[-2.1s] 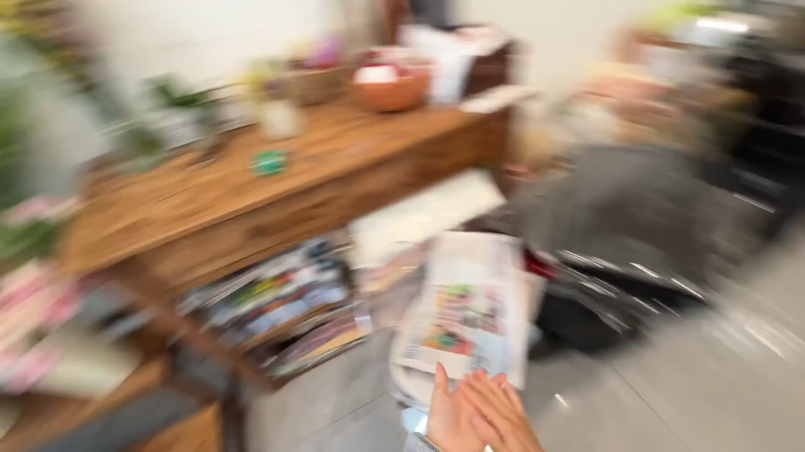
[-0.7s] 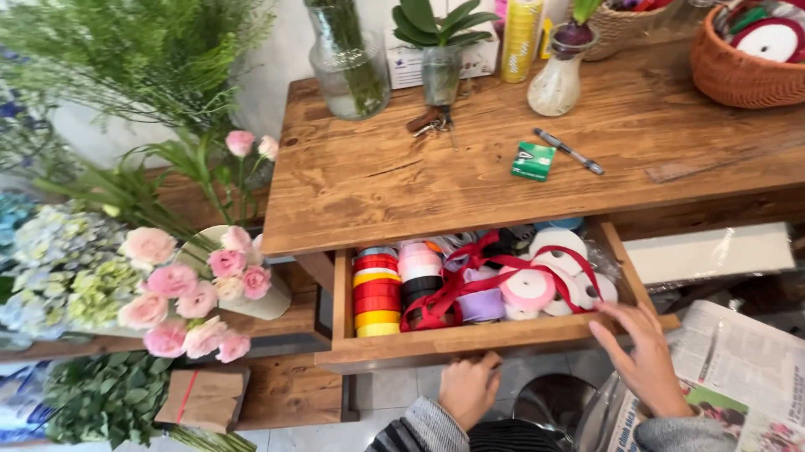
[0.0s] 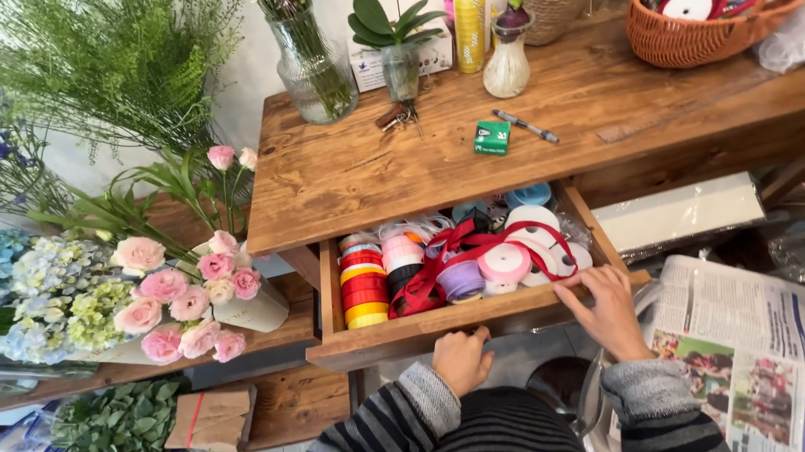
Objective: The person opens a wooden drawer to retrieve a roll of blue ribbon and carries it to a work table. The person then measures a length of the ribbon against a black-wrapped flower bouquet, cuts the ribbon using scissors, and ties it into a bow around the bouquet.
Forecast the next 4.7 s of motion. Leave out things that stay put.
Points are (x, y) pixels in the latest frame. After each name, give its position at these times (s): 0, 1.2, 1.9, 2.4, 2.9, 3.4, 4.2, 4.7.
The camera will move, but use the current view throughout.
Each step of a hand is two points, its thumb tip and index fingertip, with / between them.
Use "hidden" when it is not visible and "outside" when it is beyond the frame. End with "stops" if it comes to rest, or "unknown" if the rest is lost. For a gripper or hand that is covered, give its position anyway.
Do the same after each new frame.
blue satin ribbon roll: hidden hidden hidden hidden hidden hidden (318, 255) (355, 300)
left hand: (492, 354)/(484, 340) (413, 251)/(380, 230) (411, 256)/(415, 248) (399, 238)/(396, 239) (404, 240)/(400, 238) (410, 238)/(403, 236) (309, 270)/(303, 257) (346, 320)/(318, 300)
right hand: (556, 293)/(562, 290) (563, 302)/(572, 306) (426, 237)/(424, 223) (431, 251)/(431, 248) (427, 257)/(427, 246) (428, 264)/(435, 244) (428, 267)/(411, 240) (457, 373)/(445, 367)

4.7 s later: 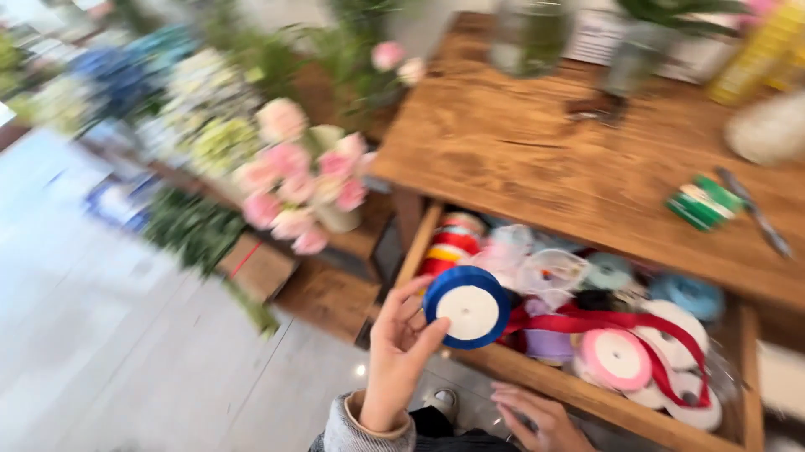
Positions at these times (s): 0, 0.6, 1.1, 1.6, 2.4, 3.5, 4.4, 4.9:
wooden drawer of ribbon rolls: (579, 339) (579, 339) (579, 339) (579, 339) (579, 339) (579, 339) (600, 252) (603, 235)
blue satin ribbon roll: (467, 308) outside outside hidden hidden outside outside outside
left hand: (448, 322)/(430, 280) outside outside unknown
right hand: (499, 412)/(492, 399) outside/(373, 448) outside unknown

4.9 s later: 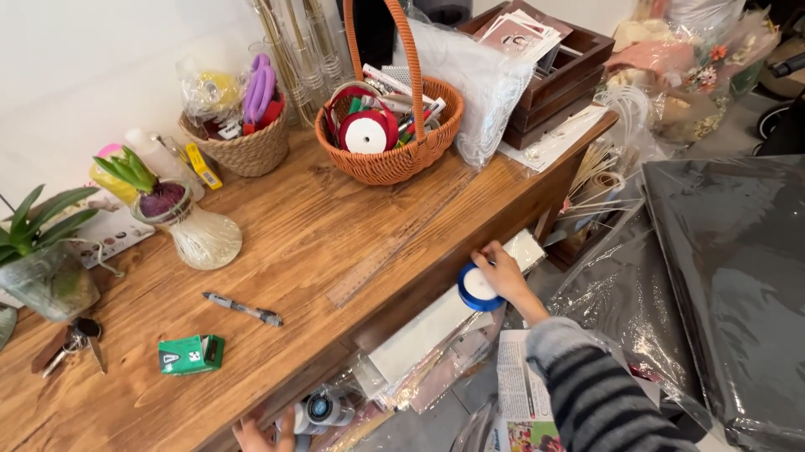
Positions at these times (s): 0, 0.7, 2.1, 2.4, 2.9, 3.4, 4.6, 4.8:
wooden drawer of ribbon rolls: (283, 404) outside stops
wooden drawer of craft supplies: (465, 264) (520, 295) (537, 286) (540, 284) (554, 289) (557, 290) (584, 293) (592, 304)
blue satin ribbon roll: (481, 286) (582, 382) (582, 387) (582, 388) (588, 389) (587, 390) (592, 389) (598, 392)
navy printed ribbon on cardboard spool: hidden hidden hidden hidden hidden hidden (458, 303) (502, 303)
clear packet of gold wires: hidden (519, 243) (519, 243) (519, 243) (519, 243) (519, 243) (532, 247) (596, 263)
left hand: (290, 405)/(263, 407) (396, 369)/(393, 354) (409, 298)/(403, 305) (405, 302)/(401, 304) (412, 311)/(411, 313) (418, 295)/(378, 312) (465, 320)/(447, 279) (510, 337)/(510, 280)
right hand: (475, 252)/(479, 254) (566, 344)/(566, 343) (573, 346)/(572, 345) (574, 346)/(574, 346) (579, 346)/(580, 349) (579, 347)/(579, 347) (580, 355)/(583, 349) (582, 354)/(584, 348)

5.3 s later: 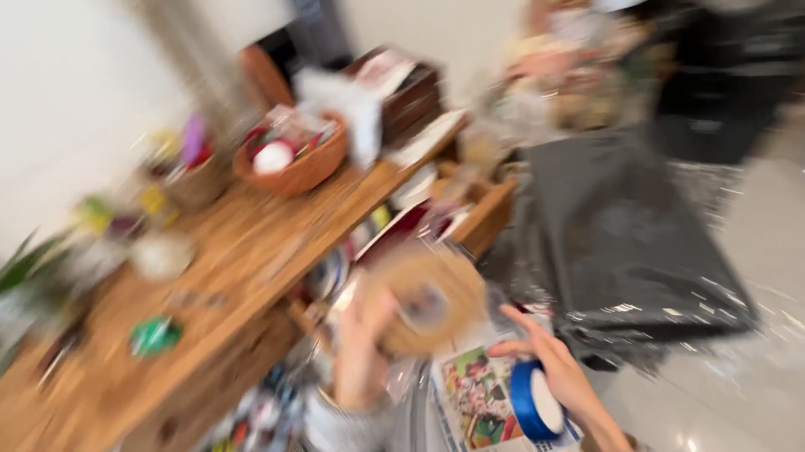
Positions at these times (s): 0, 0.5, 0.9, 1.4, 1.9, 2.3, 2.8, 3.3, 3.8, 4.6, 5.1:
blue satin ribbon roll: (537, 401) outside hidden hidden hidden hidden hidden hidden hidden hidden hidden
navy printed ribbon on cardboard spool: (421, 301) outside hidden hidden hidden hidden hidden hidden hidden hidden hidden
left hand: (393, 300)/(378, 267) outside unknown
right hand: (531, 330)/(504, 308) outside unknown

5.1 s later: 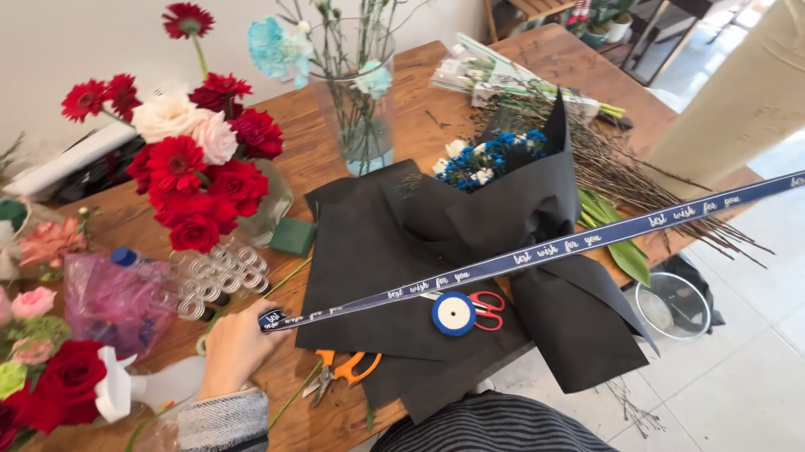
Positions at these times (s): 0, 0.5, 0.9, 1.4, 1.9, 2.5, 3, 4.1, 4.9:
navy printed ribbon on cardboard spool: (267, 326) (311, 327) (408, 297) (338, 341) outside outside outside outside (321, 451)
red-handled scissors: (475, 308) (475, 308) (475, 308) (475, 308) (475, 308) (475, 308) (478, 304) (420, 417) (397, 405)
left hand: (292, 332)/(281, 309) (337, 324)/(327, 296) (409, 306)/(409, 273) (367, 343)/(346, 320) outside outside (246, 448)/outside (310, 435)/(306, 412) (309, 422)/(277, 372)

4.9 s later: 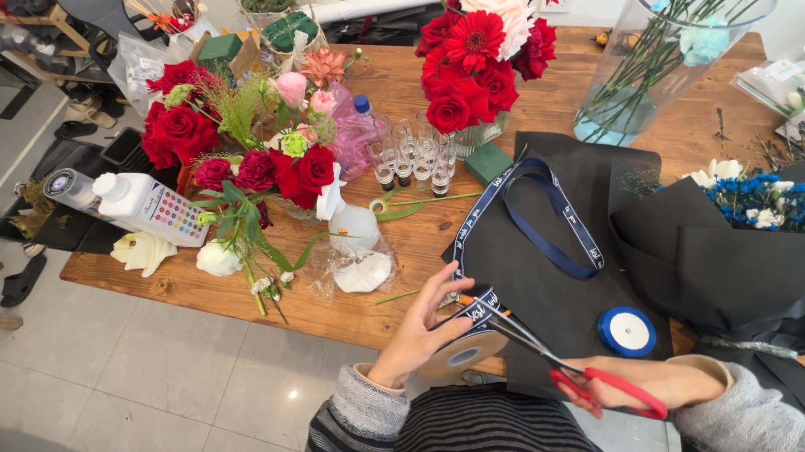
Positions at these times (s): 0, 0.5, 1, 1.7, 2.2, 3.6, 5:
navy printed ribbon on cardboard spool: (463, 348) (479, 345) (482, 345) (483, 344) (485, 346) (481, 364) (431, 267)
red-handled scissors: (556, 364) (540, 366) (538, 365) (551, 368) (556, 364) (546, 377) (579, 341)
left hand: (469, 319)/(458, 262) (487, 333)/(485, 269) (493, 327)/(493, 313) (502, 335)/(484, 324) (495, 329)/(497, 321) (512, 366)/(459, 342) (455, 256)/(422, 256)
right hand: (573, 392)/(588, 412) (563, 375)/(577, 428) (580, 426)/(579, 417) (556, 405)/(563, 398) (562, 399)/(573, 393) (560, 419)/(575, 405) (576, 364)/(606, 362)

